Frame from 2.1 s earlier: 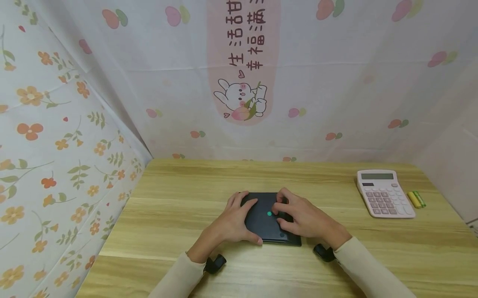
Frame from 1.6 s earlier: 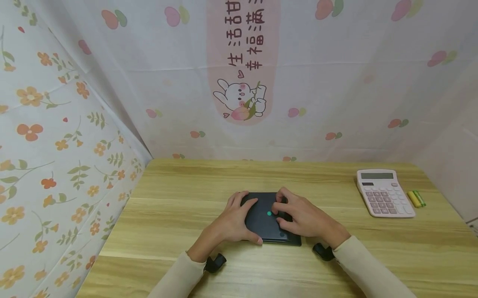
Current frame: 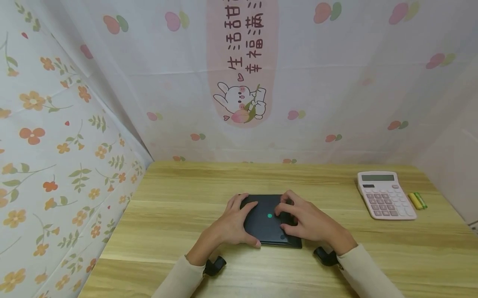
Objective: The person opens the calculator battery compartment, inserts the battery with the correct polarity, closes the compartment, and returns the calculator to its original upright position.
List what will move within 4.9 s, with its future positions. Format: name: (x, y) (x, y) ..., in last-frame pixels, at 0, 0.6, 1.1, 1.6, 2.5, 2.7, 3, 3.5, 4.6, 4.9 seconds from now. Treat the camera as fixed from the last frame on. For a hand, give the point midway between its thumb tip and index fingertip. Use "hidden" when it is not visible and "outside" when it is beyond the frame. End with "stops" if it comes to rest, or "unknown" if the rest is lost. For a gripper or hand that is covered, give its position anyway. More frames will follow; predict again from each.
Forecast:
black battery cover: (286, 218) (286, 217) (287, 218) (288, 217) (290, 215) (292, 214) (295, 211) (302, 209) (313, 206) (314, 205)
right hand: (280, 222) (281, 219) (282, 220) (282, 219) (287, 217) (289, 216) (293, 214) (301, 212) (312, 211) (314, 210)

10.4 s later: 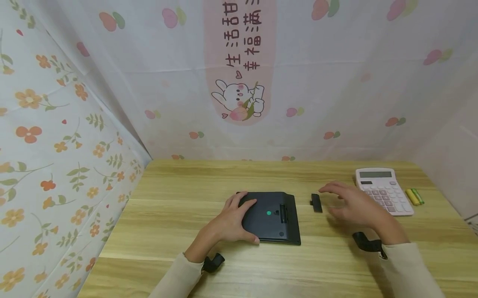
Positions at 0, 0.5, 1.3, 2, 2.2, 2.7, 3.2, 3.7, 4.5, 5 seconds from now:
right hand: (327, 202) (355, 198) (411, 194) (421, 195) (420, 197) (418, 197) (416, 197) stops

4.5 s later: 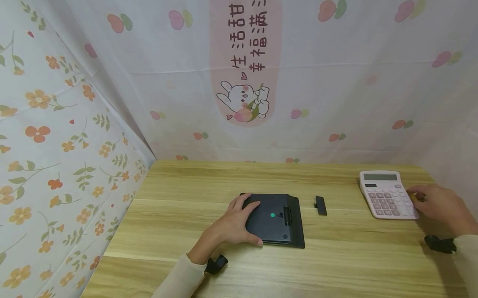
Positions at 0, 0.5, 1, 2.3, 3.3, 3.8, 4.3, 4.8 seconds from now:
yellow battery: (417, 197) hidden hidden (417, 190) (405, 190) (395, 189) (381, 188) (372, 190)

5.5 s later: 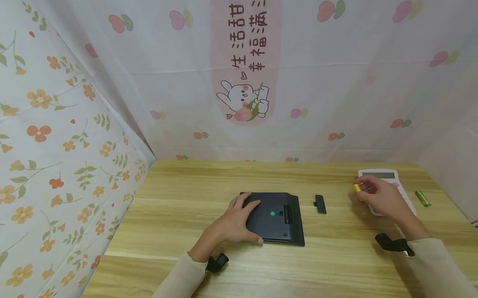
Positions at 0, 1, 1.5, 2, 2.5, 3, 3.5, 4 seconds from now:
yellow battery: (357, 189) (340, 191) (333, 191) (323, 193) (311, 197) (302, 199) (297, 201) (294, 203)
right hand: (358, 188) (341, 190) (335, 192) (325, 194) (314, 199) (305, 201) (300, 203) (297, 203)

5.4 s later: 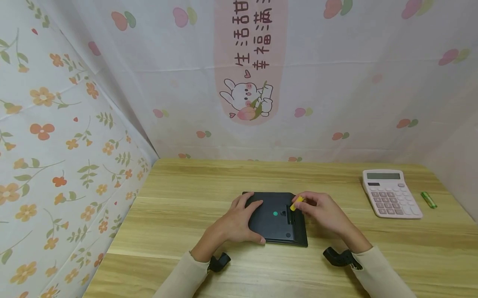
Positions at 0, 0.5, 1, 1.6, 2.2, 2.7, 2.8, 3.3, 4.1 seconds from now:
yellow battery: (297, 204) (299, 202) (296, 203) (294, 204) (291, 211) stops

